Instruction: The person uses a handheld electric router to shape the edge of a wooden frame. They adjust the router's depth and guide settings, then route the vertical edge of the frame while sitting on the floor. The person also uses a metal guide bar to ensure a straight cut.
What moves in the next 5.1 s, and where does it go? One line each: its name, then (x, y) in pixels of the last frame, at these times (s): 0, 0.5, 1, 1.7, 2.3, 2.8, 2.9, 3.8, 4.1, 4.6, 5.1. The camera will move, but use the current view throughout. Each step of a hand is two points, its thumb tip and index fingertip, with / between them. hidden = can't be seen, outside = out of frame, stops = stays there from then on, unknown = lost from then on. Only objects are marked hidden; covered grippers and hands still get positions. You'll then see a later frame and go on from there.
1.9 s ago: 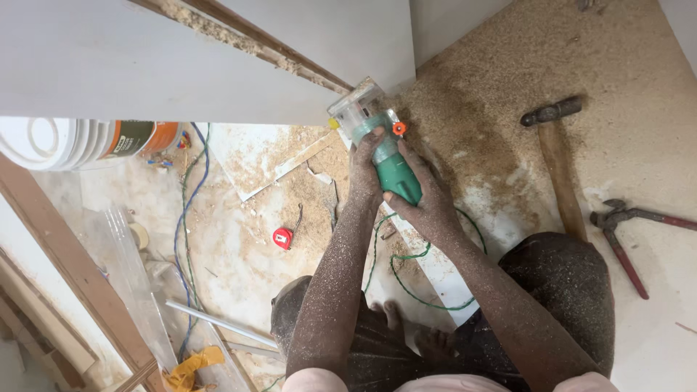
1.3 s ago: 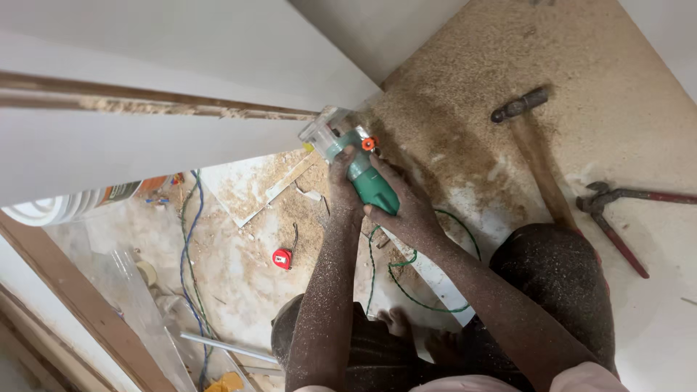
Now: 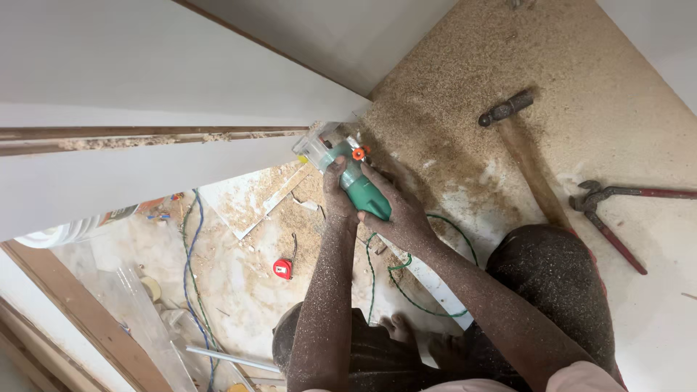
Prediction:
green handheld electric router: (351, 180) (351, 180) (351, 179) (352, 179) (352, 179) (354, 179) (354, 179) (354, 247) (311, 281) (298, 289) (299, 286)
left hand: (338, 160)/(349, 151) (338, 161)/(350, 149) (338, 162)/(348, 153) (340, 162)/(350, 154) (340, 163)/(350, 156) (343, 162)/(352, 153) (342, 162)/(351, 153) (333, 233)/(337, 214) (287, 268)/(313, 246) (270, 279)/(297, 255) (271, 278)/(296, 252)
right hand: (359, 220)/(367, 165) (358, 218)/(366, 164) (359, 218)/(367, 165) (359, 218)/(367, 166) (359, 218)/(367, 166) (362, 216)/(369, 165) (361, 215)/(369, 165) (397, 199)/(392, 183) (372, 175)/(358, 153) (357, 166)/(356, 157) (337, 170)/(330, 160)

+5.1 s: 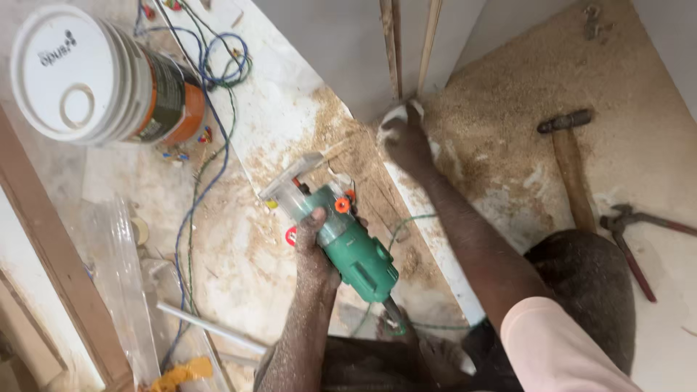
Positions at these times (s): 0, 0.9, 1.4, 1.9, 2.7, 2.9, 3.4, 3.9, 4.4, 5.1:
green handheld electric router: (340, 234) (340, 236) (342, 235) (353, 241) (381, 232) (388, 210) (424, 156) (428, 142) stops
left hand: (319, 213)/(340, 200) (321, 216)/(338, 194) (323, 214)/(347, 197) (335, 218)/(349, 198) (366, 211)/(375, 186) (380, 186)/(384, 174) (413, 135)/(418, 127) (415, 118)/(422, 114) (419, 116)/(421, 107) (419, 119)/(417, 113)
right hand: (384, 137)/(382, 123) (407, 133)/(415, 99) (379, 143)/(388, 118) (387, 157)/(397, 126) (379, 173)/(379, 145) (399, 186)/(397, 168) (428, 204)/(443, 142) (437, 185)/(450, 126) (434, 183)/(447, 124) (431, 187)/(448, 125)

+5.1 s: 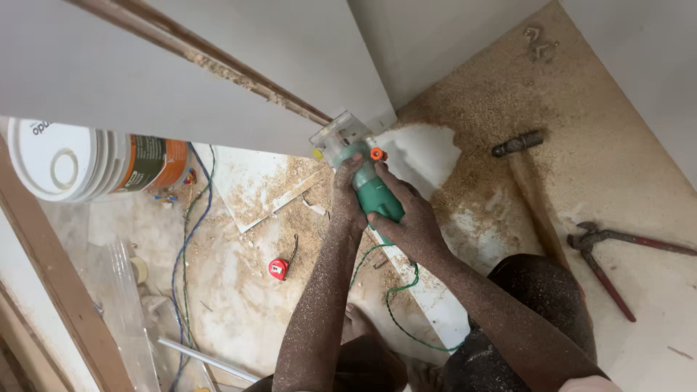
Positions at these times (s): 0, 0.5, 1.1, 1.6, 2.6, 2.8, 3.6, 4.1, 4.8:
left hand: (357, 159)/(364, 149) (355, 159)/(363, 152) (353, 159)/(369, 152) (362, 160)/(369, 151) (365, 154)/(359, 154) (366, 154)/(359, 150) (369, 147)/(362, 155) (367, 144)/(360, 159) (373, 145)/(369, 154)
right hand: (371, 220)/(381, 163) (370, 221)/(381, 165) (368, 218)/(381, 164) (371, 214)/(385, 163) (375, 210)/(389, 162) (374, 208)/(389, 161) stops

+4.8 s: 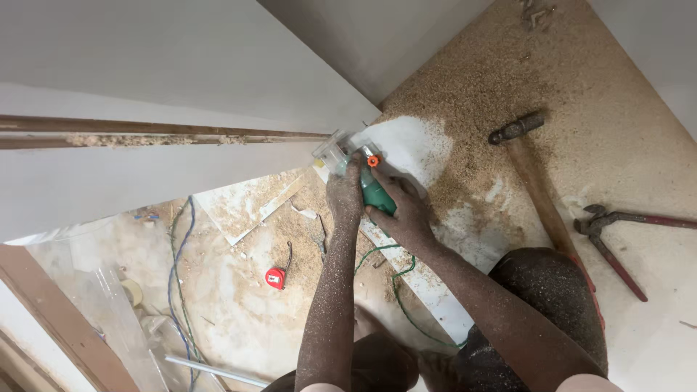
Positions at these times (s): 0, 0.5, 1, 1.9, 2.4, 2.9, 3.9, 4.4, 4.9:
green handheld electric router: (363, 180) (364, 179) (371, 189) (275, 315) (264, 307) (239, 298) (236, 302) (244, 303) (233, 313)
left hand: (357, 156)/(356, 163) (354, 156)/(354, 175) (364, 169)/(365, 175) (245, 298)/(253, 272) (218, 298)/(245, 259) (181, 291)/(212, 257) (189, 298)/(204, 263) (212, 294)/(213, 262) (203, 309)/(213, 272)
right hand: (367, 213)/(376, 169) (366, 213)/(376, 169) (371, 225)/(380, 181) (305, 327)/(302, 299) (272, 283)/(273, 271) (311, 315)/(290, 295) (369, 265)/(355, 241) (524, 202)/(504, 156) (523, 205)/(509, 160)

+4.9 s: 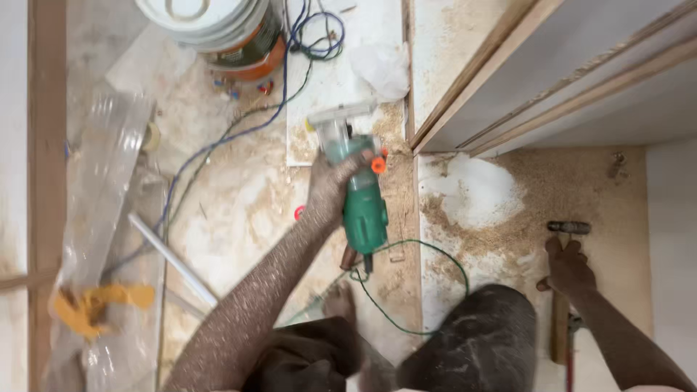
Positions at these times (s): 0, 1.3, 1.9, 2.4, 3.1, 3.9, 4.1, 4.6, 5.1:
green handheld electric router: (359, 183) (395, 251) (391, 214) (380, 232) (369, 275) (369, 267) (367, 270) (371, 263) (367, 260)
long aluminium guide bar: (180, 266) (180, 266) (180, 266) (223, 332) outside stops
left hand: (369, 156)/(355, 140) (374, 242)/(405, 211) (253, 260)/(233, 247) (242, 324)/(228, 322) (339, 296)/(335, 246) (364, 303)/(348, 288) (362, 301)/(345, 287) (356, 293)/(350, 269) (354, 285)/(341, 275)
right hand: (540, 279)/(552, 243) (451, 252)/(425, 202) (387, 249)/(398, 204) (370, 260)/(380, 229) (367, 312)/(359, 258) (356, 299)/(370, 242) (353, 302)/(365, 248) (344, 289)/(371, 232) (348, 287)/(373, 230)

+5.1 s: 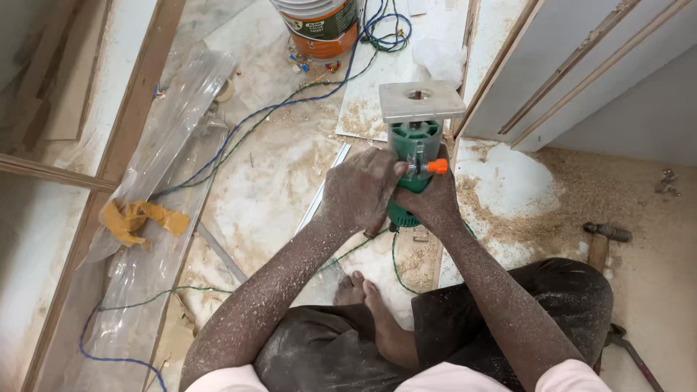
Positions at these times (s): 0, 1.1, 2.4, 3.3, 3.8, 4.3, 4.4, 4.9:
green handheld electric router: (414, 159) (418, 159) (425, 161) stops
left hand: (402, 164)/(389, 165) (410, 177)/(395, 159) (415, 190)/(406, 163) (412, 186)/(401, 137) (411, 191)/(401, 141) (418, 190)/(404, 138) (416, 190)/(404, 137) (411, 182)/(398, 121)
right hand: (388, 189)/(420, 146) (390, 191)/(427, 143) (402, 193)/(431, 138) (416, 190)/(443, 138) (433, 197)/(448, 143) (436, 192)/(454, 136) (432, 191)/(452, 136) (428, 181)/(453, 126)

